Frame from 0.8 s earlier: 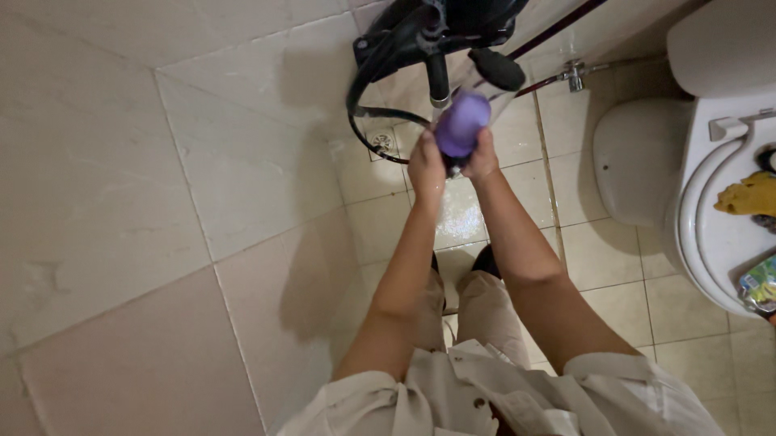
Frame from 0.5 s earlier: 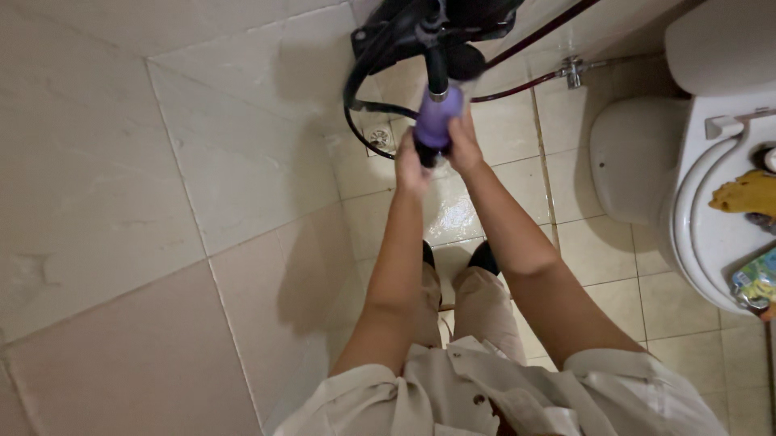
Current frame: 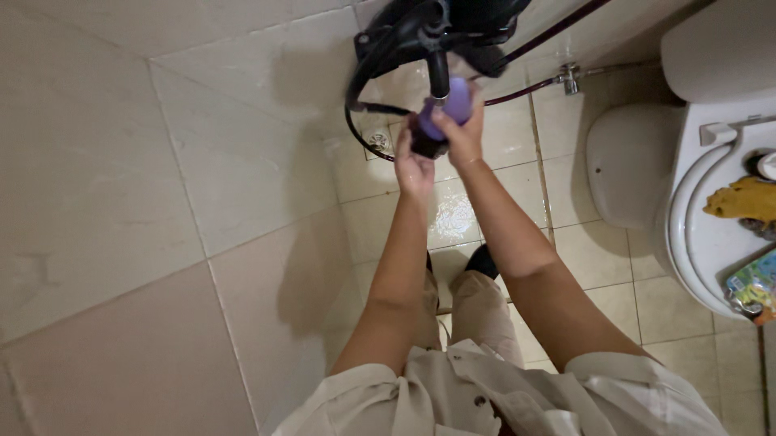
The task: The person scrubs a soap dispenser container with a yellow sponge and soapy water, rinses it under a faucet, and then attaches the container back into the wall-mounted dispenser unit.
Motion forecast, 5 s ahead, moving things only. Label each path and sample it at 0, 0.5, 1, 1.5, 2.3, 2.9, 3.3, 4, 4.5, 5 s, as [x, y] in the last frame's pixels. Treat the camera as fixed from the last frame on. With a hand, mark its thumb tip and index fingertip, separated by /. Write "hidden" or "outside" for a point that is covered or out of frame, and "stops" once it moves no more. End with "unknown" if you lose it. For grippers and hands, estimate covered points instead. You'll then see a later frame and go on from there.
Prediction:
clear soap dispenser container with purple soap and black lid: [451, 103] [516, 79] [496, 94] [450, 115] [473, 120] [446, 108] [437, 109] [470, 134] [494, 153] [596, 167]
left hand: [403, 130]/[414, 114] [448, 128]/[442, 91] [448, 119]/[443, 98] [419, 124]/[428, 114] [472, 98]/[471, 86] [405, 99]/[423, 89] [414, 115]/[425, 105] [438, 117]/[462, 123] [457, 131]/[477, 122] [560, 128]/[587, 99]
right hand: [434, 115]/[462, 81] [523, 100]/[507, 58] [499, 115]/[484, 75] [439, 137]/[447, 96] [443, 127]/[488, 92] [423, 122]/[464, 83] [441, 104]/[459, 79] [449, 161]/[487, 122] [470, 190]/[508, 145] [547, 213]/[621, 148]

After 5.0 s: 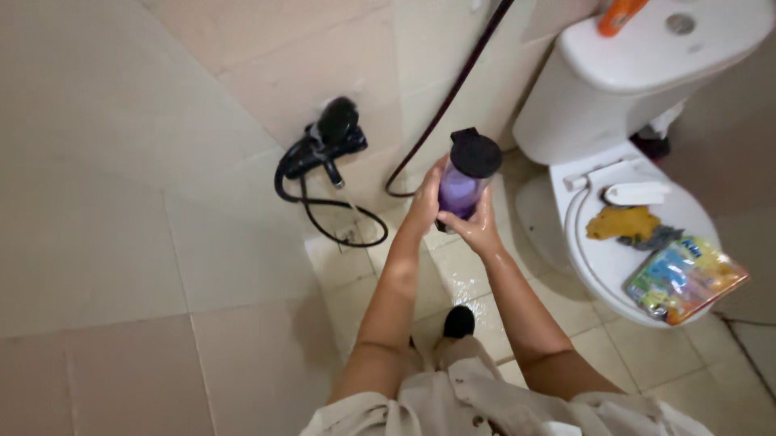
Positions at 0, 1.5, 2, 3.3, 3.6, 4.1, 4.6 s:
clear soap dispenser container with purple soap and black lid: [463, 185] outside hidden hidden hidden hidden hidden
left hand: [436, 166]/[452, 154] outside unknown
right hand: [440, 214]/[470, 172] outside unknown

